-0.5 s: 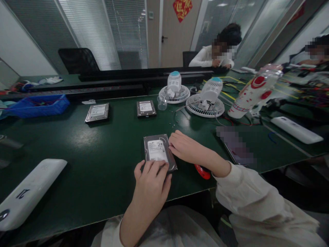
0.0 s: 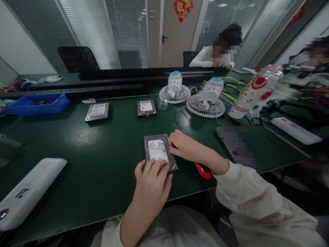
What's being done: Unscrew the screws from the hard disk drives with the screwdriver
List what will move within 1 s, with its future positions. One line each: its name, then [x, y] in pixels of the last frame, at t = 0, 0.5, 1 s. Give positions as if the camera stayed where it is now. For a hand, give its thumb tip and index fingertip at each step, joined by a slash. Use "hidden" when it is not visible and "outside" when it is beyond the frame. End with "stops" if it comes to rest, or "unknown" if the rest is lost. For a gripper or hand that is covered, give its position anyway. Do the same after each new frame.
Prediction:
right hand: [168, 146]/[172, 150] [172, 137]/[175, 137] unknown

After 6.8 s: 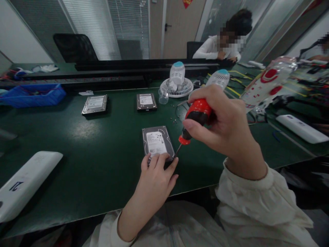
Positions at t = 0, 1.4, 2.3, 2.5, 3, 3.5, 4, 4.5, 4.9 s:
red and black screwdriver: [191, 123] [180, 126] [184, 124] [184, 124] [186, 125] [192, 125] [197, 126] [195, 126] [223, 124]
right hand: [179, 122]/[185, 106] [173, 130]/[170, 99] [178, 119]/[163, 107] [180, 120]/[167, 109] [174, 122]/[171, 115] [189, 121]/[177, 106] [187, 118]/[180, 109] [182, 124]/[178, 110] [219, 116]/[228, 107]

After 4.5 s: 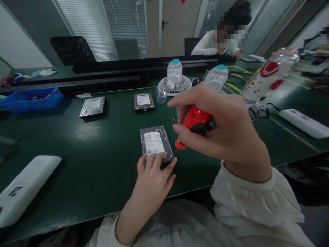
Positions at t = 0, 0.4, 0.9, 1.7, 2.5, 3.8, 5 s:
red and black screwdriver: [190, 126] [219, 122] [203, 154] [187, 133] [187, 133] [195, 156] [171, 108]
left hand: [170, 170]/[175, 160] [170, 171]/[175, 159] [169, 170]/[175, 162] [136, 166]/[137, 159] [140, 166]/[142, 158] [138, 166]/[144, 159] [141, 167]/[144, 163]
right hand: [174, 124]/[169, 110] [214, 115]/[221, 105] [200, 162]/[198, 161] [173, 158]/[173, 159] [176, 154]/[178, 157] [185, 179]/[186, 165] [164, 110]/[163, 64]

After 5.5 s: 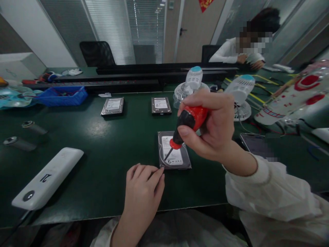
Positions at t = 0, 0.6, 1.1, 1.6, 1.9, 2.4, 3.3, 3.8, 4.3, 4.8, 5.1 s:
red and black screwdriver: [185, 125] [178, 130] [173, 130] [172, 135] [175, 130] [177, 129] [177, 132] [175, 133] [175, 135] [173, 137] [175, 134]
left hand: [159, 172]/[165, 170] [158, 172]/[165, 171] [159, 172]/[164, 171] [159, 171]/[165, 171] [160, 171]/[165, 171] [156, 170]/[159, 170] [156, 171]/[160, 166] stops
right hand: [176, 130]/[179, 109] [173, 135]/[168, 114] [162, 137]/[170, 121] [157, 120]/[157, 125] [158, 125]/[151, 118] [159, 131]/[147, 110] [168, 130]/[157, 126] [168, 132]/[144, 117] [159, 140]/[157, 126] [173, 137]/[162, 129] [167, 128]/[153, 124]

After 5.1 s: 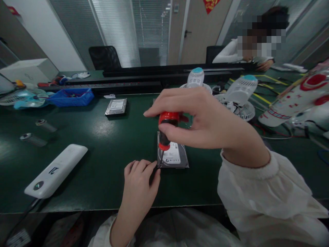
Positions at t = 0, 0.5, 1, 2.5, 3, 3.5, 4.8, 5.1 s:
right hand: [158, 125]/[148, 122] [160, 127]/[137, 108] [147, 135]/[148, 114] [163, 129]/[142, 107] [160, 126]/[149, 107] [161, 130]/[146, 115] [159, 128]/[145, 101] [153, 130]/[156, 110]

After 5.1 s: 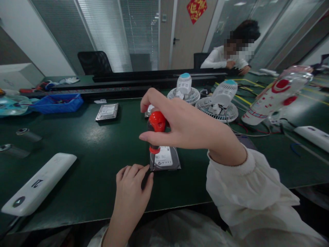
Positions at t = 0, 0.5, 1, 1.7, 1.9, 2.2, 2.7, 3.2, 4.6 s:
red and black screwdriver: [156, 129] [159, 127] [159, 129] [158, 135] [156, 132] [156, 134] [157, 133] [157, 136] [156, 133]
right hand: [141, 134]/[143, 115] [140, 130]/[149, 120] [141, 136]/[150, 120] [154, 140]/[147, 121] [134, 143]/[149, 121] [152, 135]/[150, 126] [151, 132]/[142, 123] [149, 138]/[139, 123] [152, 133]/[148, 123]

